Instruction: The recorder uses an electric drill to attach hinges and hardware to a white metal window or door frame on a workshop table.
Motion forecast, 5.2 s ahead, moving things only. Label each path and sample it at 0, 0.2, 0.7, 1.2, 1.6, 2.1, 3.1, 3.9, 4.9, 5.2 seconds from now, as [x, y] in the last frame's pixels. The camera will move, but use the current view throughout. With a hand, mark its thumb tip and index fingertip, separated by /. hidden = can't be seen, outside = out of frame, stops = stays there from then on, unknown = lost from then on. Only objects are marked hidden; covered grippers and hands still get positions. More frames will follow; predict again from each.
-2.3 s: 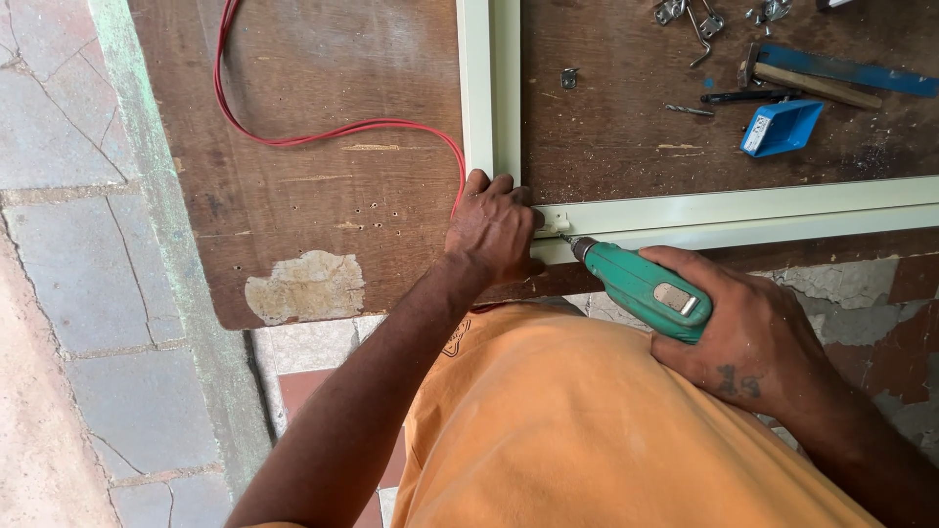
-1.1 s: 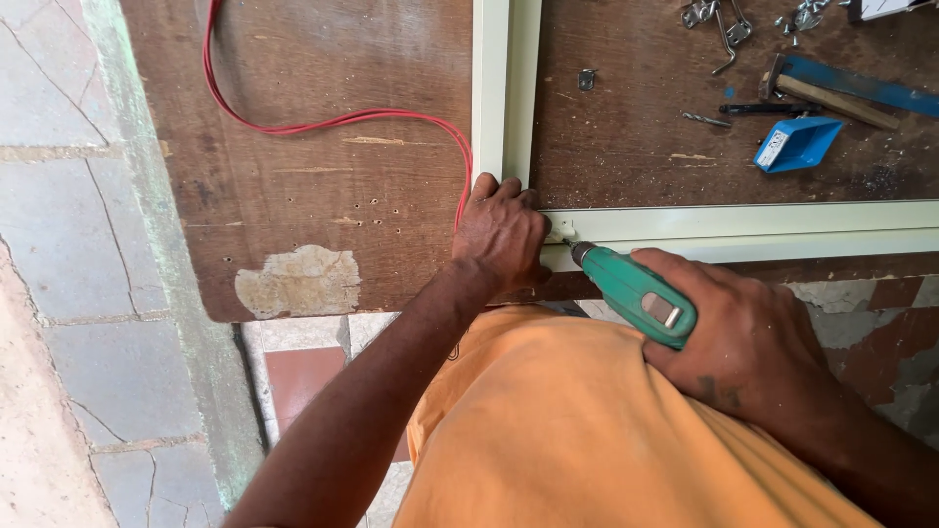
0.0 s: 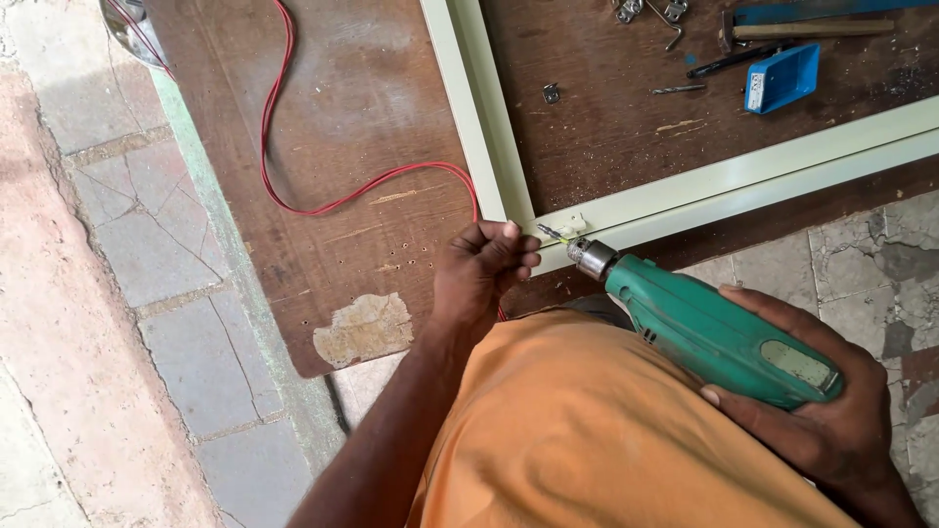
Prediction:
green electric drill with screwdriver bit: [712, 333] [702, 333] [697, 327] [653, 380] [665, 401] [787, 382] [749, 379] [636, 365] [614, 356] [615, 352]
small silver screw: hidden hidden hidden hidden hidden hidden [528, 251] [535, 304] [520, 303] [525, 298]
left hand: [511, 230]/[516, 235] [507, 228]/[516, 215] [441, 22]/outside outside outside outside [511, 247]/[529, 244] [581, 346]/[589, 337] [681, 426]/[652, 339] [675, 404]/[641, 338]
right hand: [715, 389]/[736, 295] [705, 396]/[723, 302] [700, 385]/[720, 300] [730, 403]/[726, 374] [766, 421]/[781, 393] [807, 413]/[862, 362] [745, 440]/[768, 346] [663, 418]/[643, 326] [674, 423]/[675, 373] [681, 420]/[681, 366]

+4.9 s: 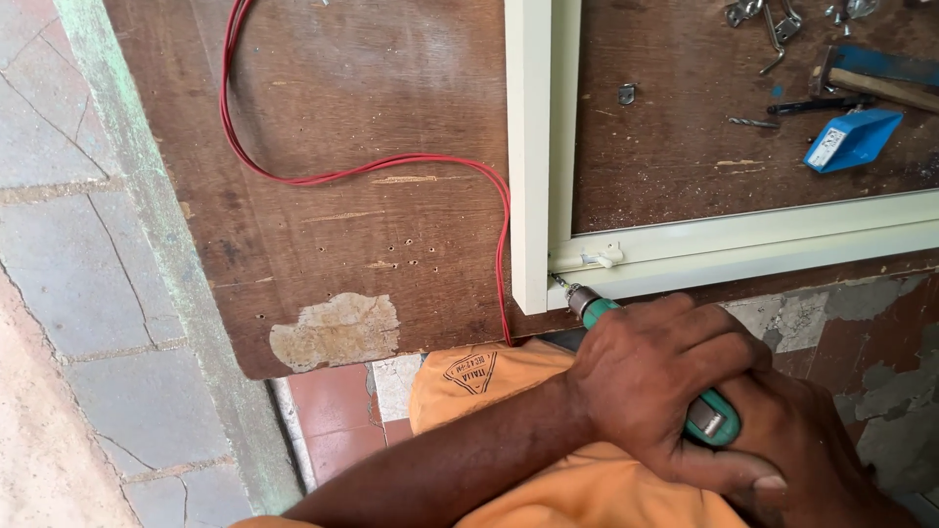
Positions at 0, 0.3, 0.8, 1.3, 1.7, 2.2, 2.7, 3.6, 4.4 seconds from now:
green electric drill with screwdriver bit: [653, 362] [655, 358] [645, 355] [646, 352] [764, 388] [873, 396] outside outside outside
left hand: [755, 482]/[738, 373] [759, 459]/[723, 368] [738, 444]/[705, 361] [702, 398]/[667, 303] [478, 219]/[474, 202] [630, 244]/[637, 225] [721, 258]/[741, 215] [790, 273]/[799, 222] outside
right hand: [686, 434]/[696, 383] [694, 433]/[705, 377] [683, 427]/[692, 365] [648, 409]/[656, 329] [761, 458]/[783, 346] [861, 444]/[905, 388] outside outside outside

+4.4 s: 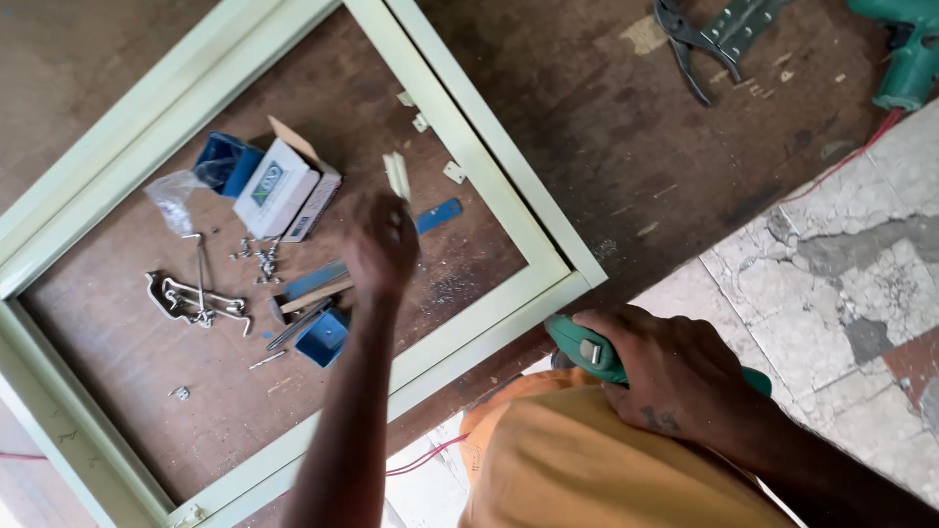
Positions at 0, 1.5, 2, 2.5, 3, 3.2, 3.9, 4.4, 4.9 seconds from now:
green electric drill with screwdriver bit: [590, 349] [594, 342] [584, 345] [582, 353] [596, 345] [596, 345] [562, 356] [598, 397] [621, 392]
white sliding bolt latch: [396, 176] [528, 279] stops
left hand: [395, 207]/[400, 210] [517, 298]/[518, 282] [510, 298]/[513, 272] [262, 269]/[256, 267] [213, 252]/[210, 243] [191, 253]/[185, 250] [208, 251]/[201, 254] [373, 343]/[374, 341] [403, 345]/[421, 348]
right hand: [611, 391]/[586, 307] [596, 384]/[589, 304] [600, 390]/[580, 309] [596, 398]/[595, 325] [607, 387]/[602, 315] [607, 386]/[606, 313] [571, 402]/[571, 320] [616, 447]/[604, 349] [654, 453]/[635, 347]

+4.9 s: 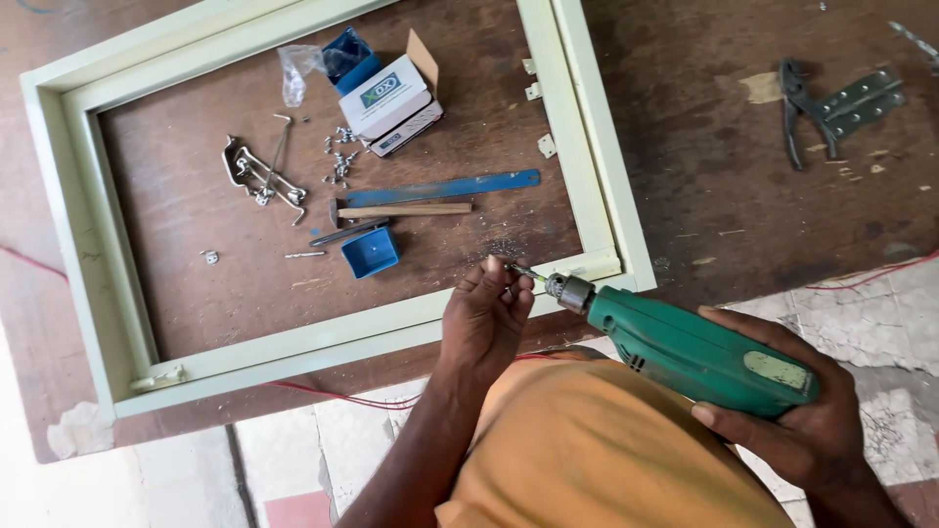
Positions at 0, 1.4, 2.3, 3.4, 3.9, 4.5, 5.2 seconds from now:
green electric drill with screwdriver bit: [690, 352] [686, 361] [768, 315] [705, 300] [706, 299] [705, 292] [697, 281]
white sliding bolt latch: [590, 268] [590, 268] [589, 272] [586, 270] [580, 266] [572, 261] [565, 253]
small silver screw: [508, 263] [515, 270] [610, 215] [600, 251] [606, 253] [604, 252] [602, 246]
left hand: [490, 260]/[504, 269] [499, 266]/[513, 281] [562, 283]/[566, 271] [575, 287]/[571, 281] [575, 285]/[569, 280] [573, 283]/[570, 279] [570, 290]/[574, 285]
right hand: [706, 410]/[715, 317] [700, 414]/[709, 327] [756, 360]/[797, 283] [692, 339]/[727, 266] [691, 342]/[731, 270] [694, 335]/[729, 262] [699, 328]/[705, 249]

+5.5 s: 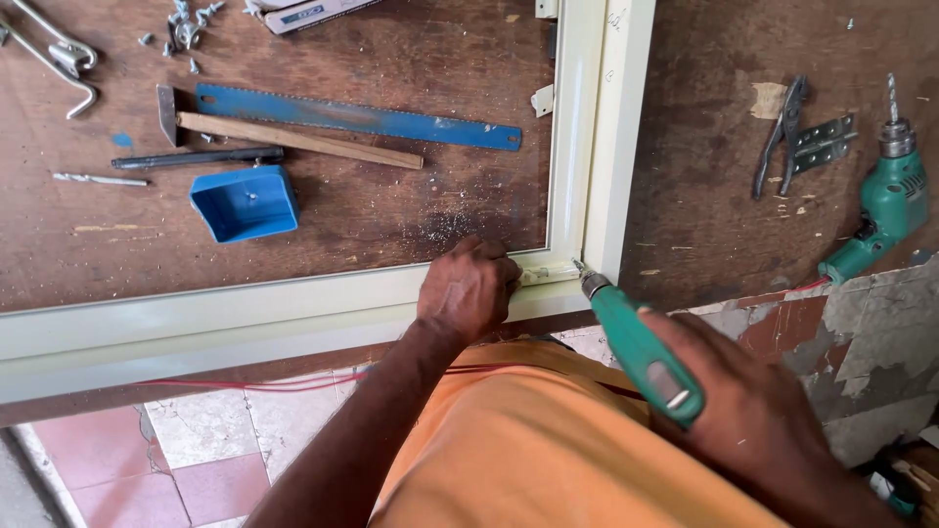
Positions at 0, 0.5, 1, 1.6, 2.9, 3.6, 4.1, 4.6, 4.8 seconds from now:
green electric drill with screwdriver bit: [643, 352] [675, 329] [665, 329] [765, 360] [661, 386] [661, 371] [718, 385] [784, 402] [813, 409]
white sliding bolt latch: [546, 271] [544, 284] [562, 305] [623, 342] [623, 342] [623, 342] [595, 285] [581, 256] [587, 291]
small silver screw: hidden hidden hidden hidden [462, 265] [472, 278] [551, 252] [637, 224] [674, 211]
left hand: [509, 284]/[513, 281] [507, 285]/[510, 283] [511, 282]/[512, 278] [442, 230]/[467, 219] [439, 253]/[463, 258] [444, 266]/[467, 270] unknown
right hand: [655, 387]/[659, 312] [675, 388]/[681, 291] [669, 390]/[672, 284] [745, 411]/[791, 313] [663, 450]/[676, 348] [664, 422]/[680, 328] unknown

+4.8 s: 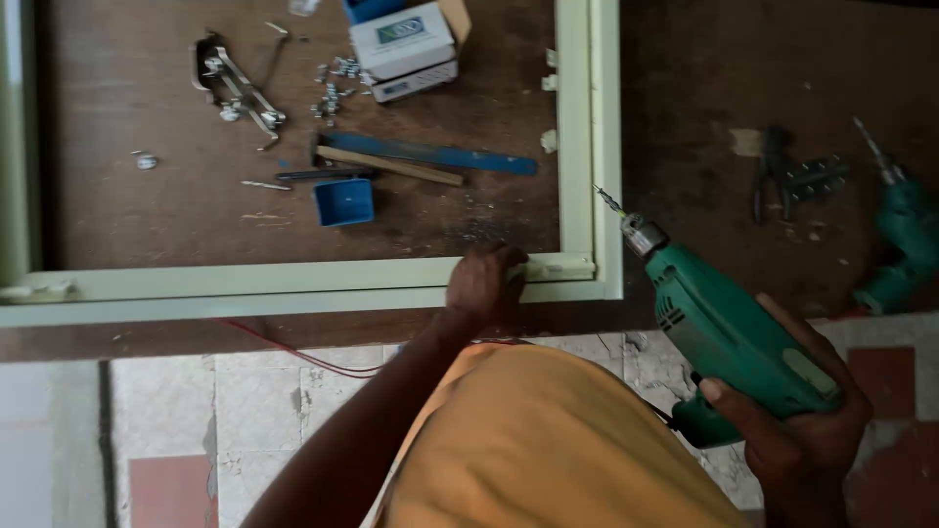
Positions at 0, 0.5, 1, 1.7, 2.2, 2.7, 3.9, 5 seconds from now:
green electric drill with screwdriver bit: [734, 337] [764, 370] [766, 377] [745, 382] [692, 368] [681, 371] [640, 372] [592, 343]
white sliding bolt latch: [556, 268] [562, 291] [570, 294] [573, 295] [569, 296] [565, 295] [567, 293] [565, 286]
small silver screw: [599, 191] [619, 248] [624, 257] [620, 282] [602, 299] [575, 291] [550, 304] [534, 291]
left hand: [522, 279]/[521, 260] [525, 295]/[535, 286] [536, 306]/[544, 294] [539, 309]/[542, 300] [538, 310]/[541, 301] [536, 307]/[543, 304] stops
right hand: [718, 380]/[771, 307] [748, 418]/[787, 340] [747, 420]/[789, 348] [726, 424]/[766, 356] [679, 411]/[705, 344] [677, 423]/[697, 343] [639, 422]/[654, 339] [596, 386]/[594, 308]

